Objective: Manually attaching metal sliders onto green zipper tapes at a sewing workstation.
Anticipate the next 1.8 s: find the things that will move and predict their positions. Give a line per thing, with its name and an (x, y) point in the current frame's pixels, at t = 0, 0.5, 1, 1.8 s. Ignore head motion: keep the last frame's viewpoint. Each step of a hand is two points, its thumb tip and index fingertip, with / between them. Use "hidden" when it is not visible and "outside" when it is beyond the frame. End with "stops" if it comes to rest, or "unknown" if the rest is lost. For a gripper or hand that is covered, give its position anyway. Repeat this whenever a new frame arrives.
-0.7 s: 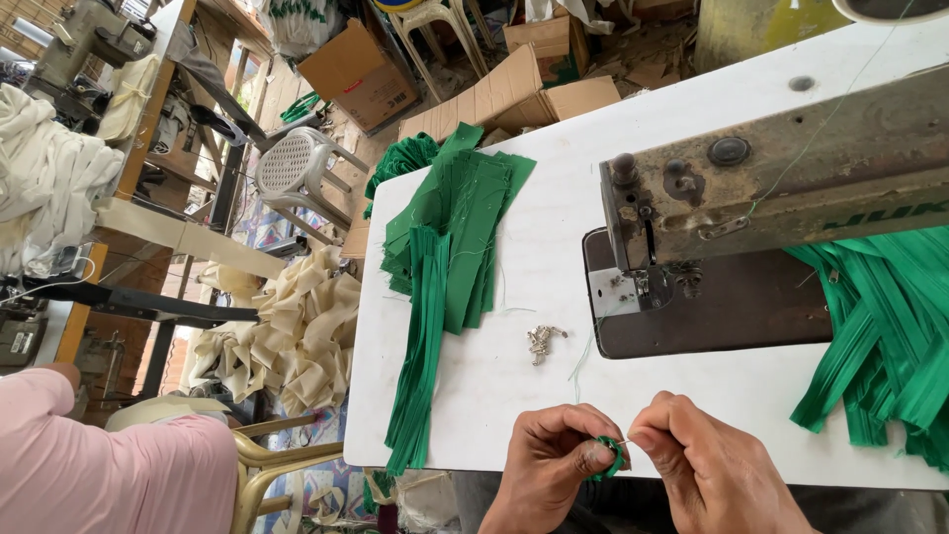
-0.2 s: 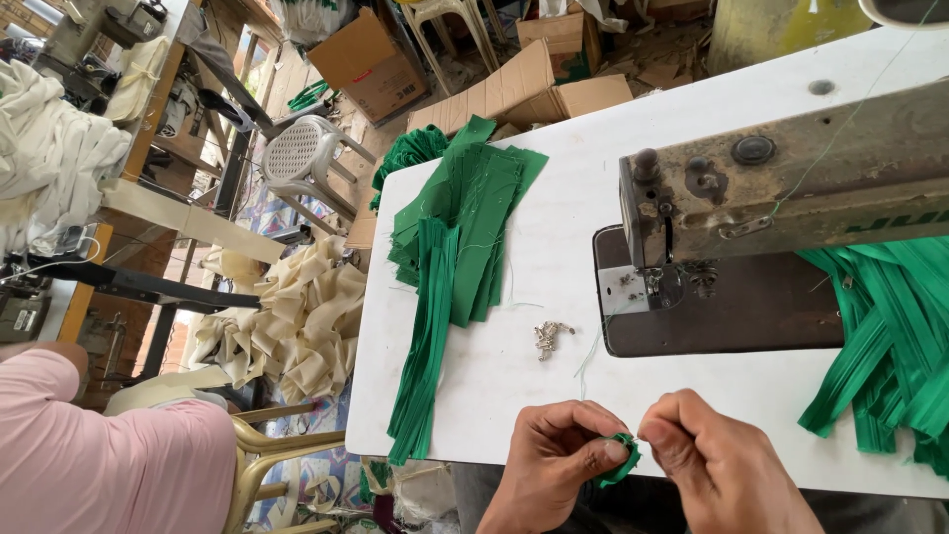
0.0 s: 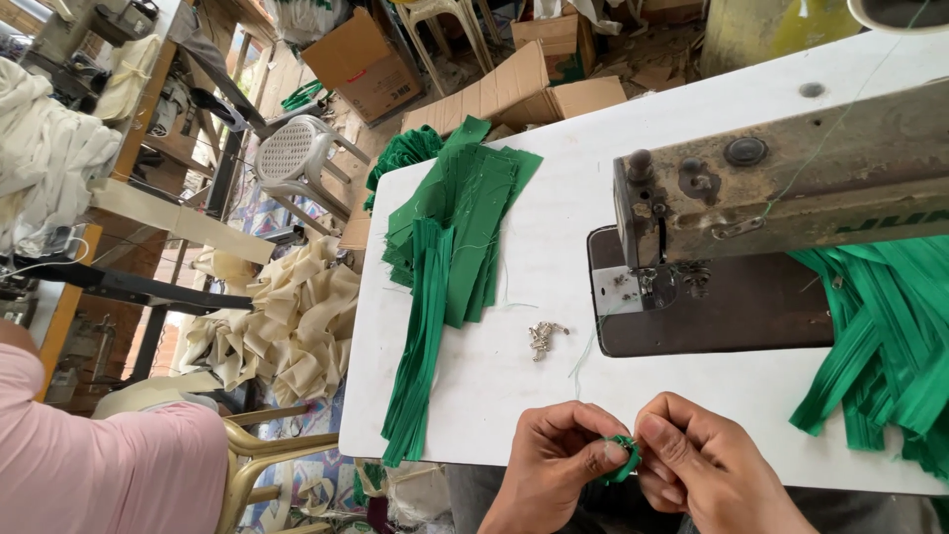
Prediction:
right hand: (646, 413)/(645, 452) (665, 404)/(671, 451) (652, 405)/(653, 442) (646, 421)/(653, 440)

